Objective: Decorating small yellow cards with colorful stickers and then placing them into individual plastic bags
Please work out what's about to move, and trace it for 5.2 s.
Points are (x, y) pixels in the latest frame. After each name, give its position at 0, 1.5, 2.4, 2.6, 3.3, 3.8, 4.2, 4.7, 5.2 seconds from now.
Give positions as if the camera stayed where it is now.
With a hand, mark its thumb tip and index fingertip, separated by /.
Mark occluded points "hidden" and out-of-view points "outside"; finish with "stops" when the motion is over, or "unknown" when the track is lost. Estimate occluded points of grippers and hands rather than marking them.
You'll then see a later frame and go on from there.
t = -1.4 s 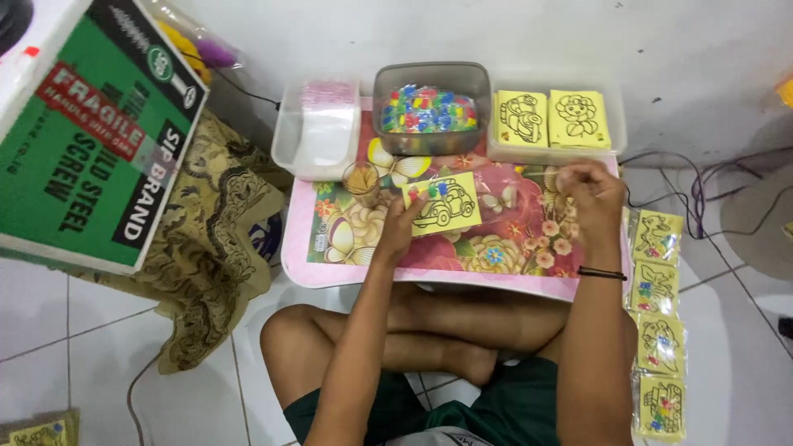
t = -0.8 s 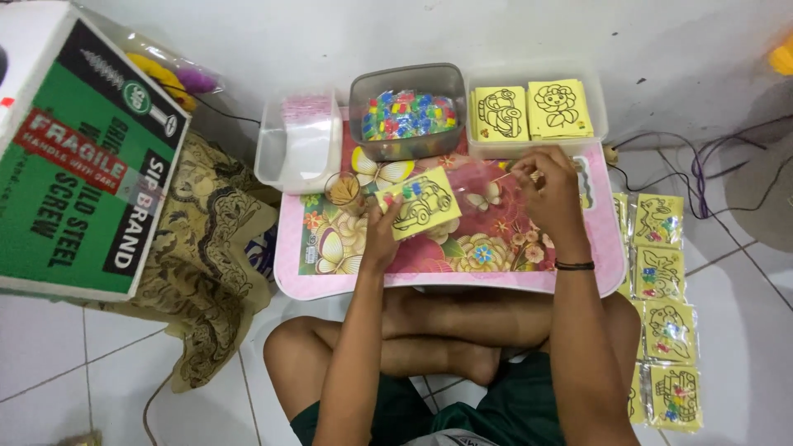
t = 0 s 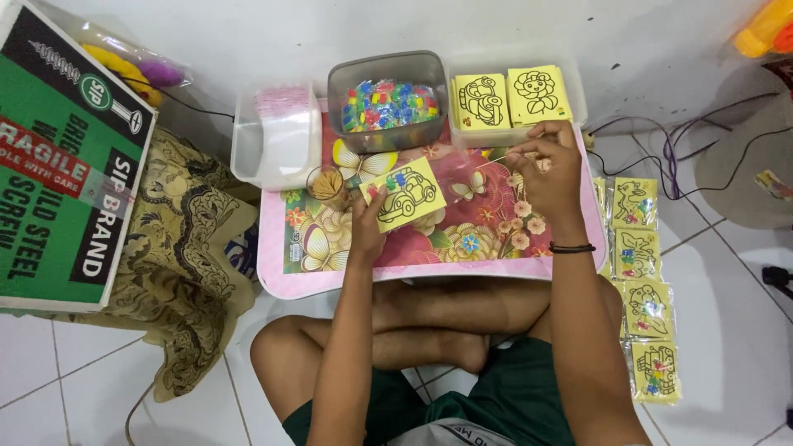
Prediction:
bagged yellow car card with colorful pieces: (404, 195) (413, 203) (409, 197) (409, 197) (409, 190) (432, 222) stops
left hand: (380, 184)/(384, 192) (401, 201)/(404, 199) (402, 197)/(403, 199) (403, 197)/(404, 199) (400, 197)/(403, 198) (406, 200)/(397, 170) (408, 199)/(405, 176) (405, 196)/(409, 188) (409, 197)/(411, 197)
right hand: (504, 156)/(508, 155) (434, 209)/(432, 199) (456, 175)/(434, 185) (460, 179)/(434, 187) (445, 179)/(473, 137) (450, 183)/(469, 141) (441, 191)/(440, 172) (440, 191)/(445, 186) (447, 183)/(453, 187)

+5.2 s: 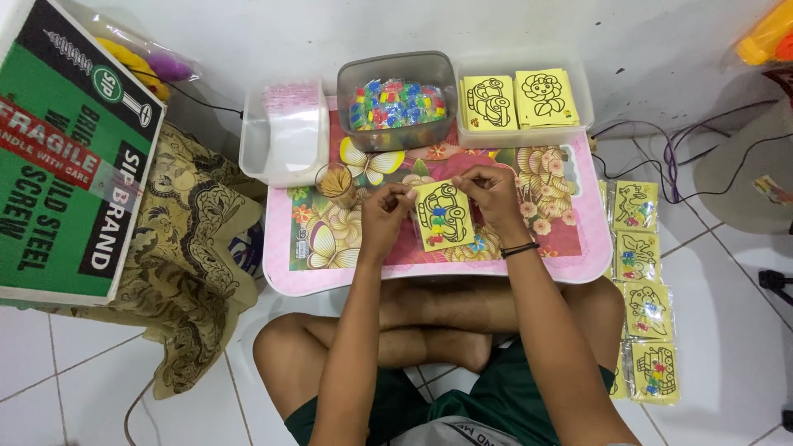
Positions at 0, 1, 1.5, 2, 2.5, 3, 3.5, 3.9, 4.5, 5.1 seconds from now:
bagged yellow car card with colorful pieces: (442, 214) (444, 203) (441, 196) (441, 194) (445, 189) (520, 191) (677, 222) (638, 252) stops
right hand: (454, 179)/(459, 183) (457, 178)/(467, 156) (456, 179)/(465, 161) (456, 177)/(458, 168) (463, 171)/(461, 165) (547, 182)/(547, 174) (714, 223)/(738, 214) (668, 249)/(672, 241) (644, 249)/(644, 244) (653, 208)/(667, 193)

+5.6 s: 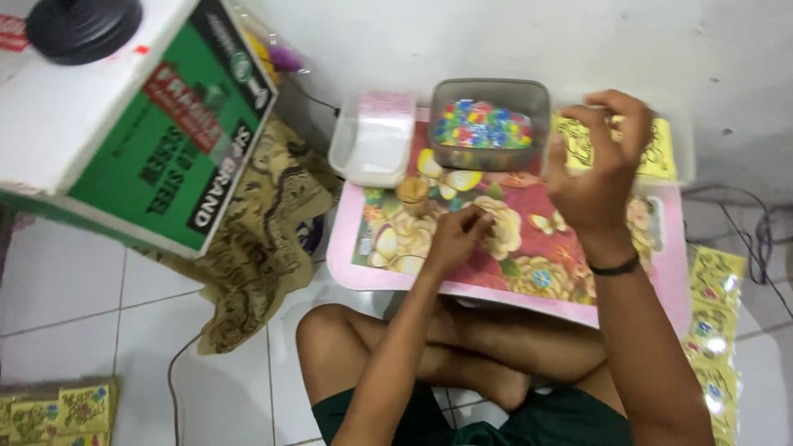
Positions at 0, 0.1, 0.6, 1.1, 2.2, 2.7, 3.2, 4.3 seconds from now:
clear plastic bag: hidden hidden (376, 133) (373, 139) (485, 215) (487, 229) (491, 229) (483, 232)
left hand: (489, 219)/(491, 224) (490, 218)/(490, 228) (483, 231)/(475, 240) (484, 231)/(482, 238) (474, 214)/(479, 229) (488, 216)/(491, 228) (491, 224)/(485, 227) (488, 218)/(485, 222)
right hand: (557, 140)/(561, 117) (489, 132)/(482, 108) (383, 162)/(381, 159) (386, 170)/(390, 159) (558, 208)/(518, 210) (506, 223)/(507, 219) (512, 215)/(512, 216) (527, 114)/(531, 99)

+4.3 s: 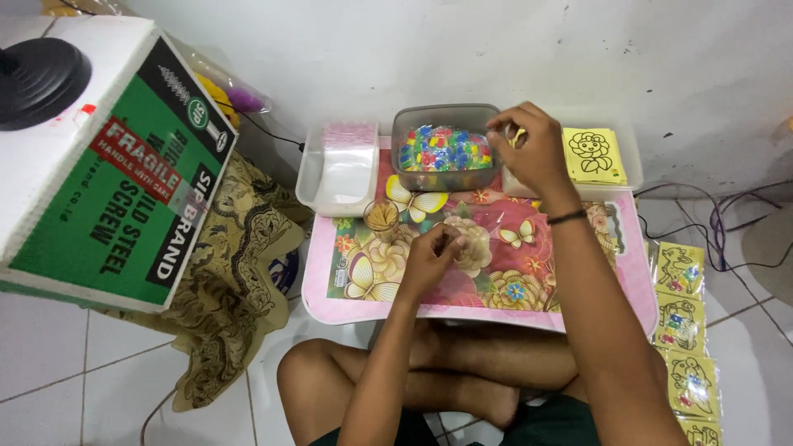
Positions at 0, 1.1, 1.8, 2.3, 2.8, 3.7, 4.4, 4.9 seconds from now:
clear plastic bag: (461, 254) (464, 255) (463, 254) (456, 254) (452, 256) (458, 276) (455, 280) (452, 281)
yellow car card with white back: (535, 155) (535, 155) (542, 149) (548, 183) (519, 207) (501, 224) (505, 232) (500, 232)
left hand: (464, 240)/(462, 243) (464, 238)/(465, 244) (461, 237)/(462, 243) (458, 233)/(459, 239) (454, 236)/(455, 242) (465, 250)/(468, 256) (464, 256)/(465, 259) (465, 257)/(463, 258)
right hand: (490, 139)/(491, 125) (528, 178)/(526, 124) (546, 154)/(542, 106) (592, 172)/(577, 158) (543, 211)/(544, 199) (519, 208)/(520, 200) (518, 215)/(517, 203) (513, 215)/(515, 207)

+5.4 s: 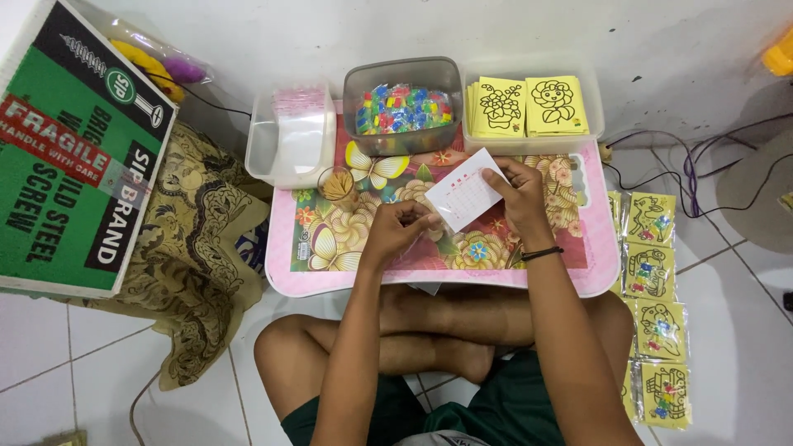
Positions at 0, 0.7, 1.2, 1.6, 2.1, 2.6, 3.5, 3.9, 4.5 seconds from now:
clear plastic bag: (421, 245) (423, 244) (424, 243) (425, 244) (425, 242) (431, 240) (434, 239) (435, 240) (440, 230)
yellow car card with white back: (467, 190) (463, 188) (461, 198) (461, 199) (463, 197) (470, 193) (468, 197) (466, 198) (456, 209)
left hand: (435, 220)/(433, 221) (434, 217)/(430, 220) (438, 221)/(429, 223) (439, 222)/(433, 225) (437, 229)/(435, 219) (426, 220)/(437, 207) stops
right hand: (482, 171)/(483, 165) (481, 172)/(483, 167) (472, 180)/(471, 171) (472, 182)/(470, 173) (475, 178)/(474, 170) (479, 171)/(479, 166) (475, 176)/(475, 170) (474, 179)/(474, 172) (464, 194)/(463, 178)

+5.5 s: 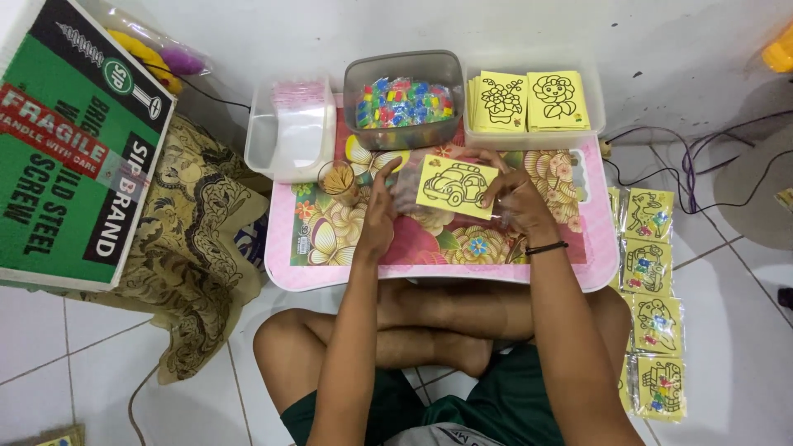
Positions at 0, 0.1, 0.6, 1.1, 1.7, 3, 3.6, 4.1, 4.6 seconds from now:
yellow car card with white back: (457, 187) (454, 193) (448, 186) (447, 190) (441, 196) (441, 194) (433, 188) stops
left hand: (381, 191)/(398, 160) (405, 198)/(398, 161) (419, 198)/(391, 156) (398, 188)/(408, 168) (413, 197)/(413, 176) (426, 197)/(427, 189) (413, 196)/(419, 186) (417, 195)/(423, 192) (420, 192)/(426, 192)
right hand: (473, 205)/(481, 205) (476, 209)/(478, 207) (483, 187)/(479, 154) (475, 190)/(473, 171) (463, 197)/(476, 179) (465, 197)/(472, 178) (507, 152)/(513, 140) (429, 105)/(422, 100) (418, 110)/(414, 114)

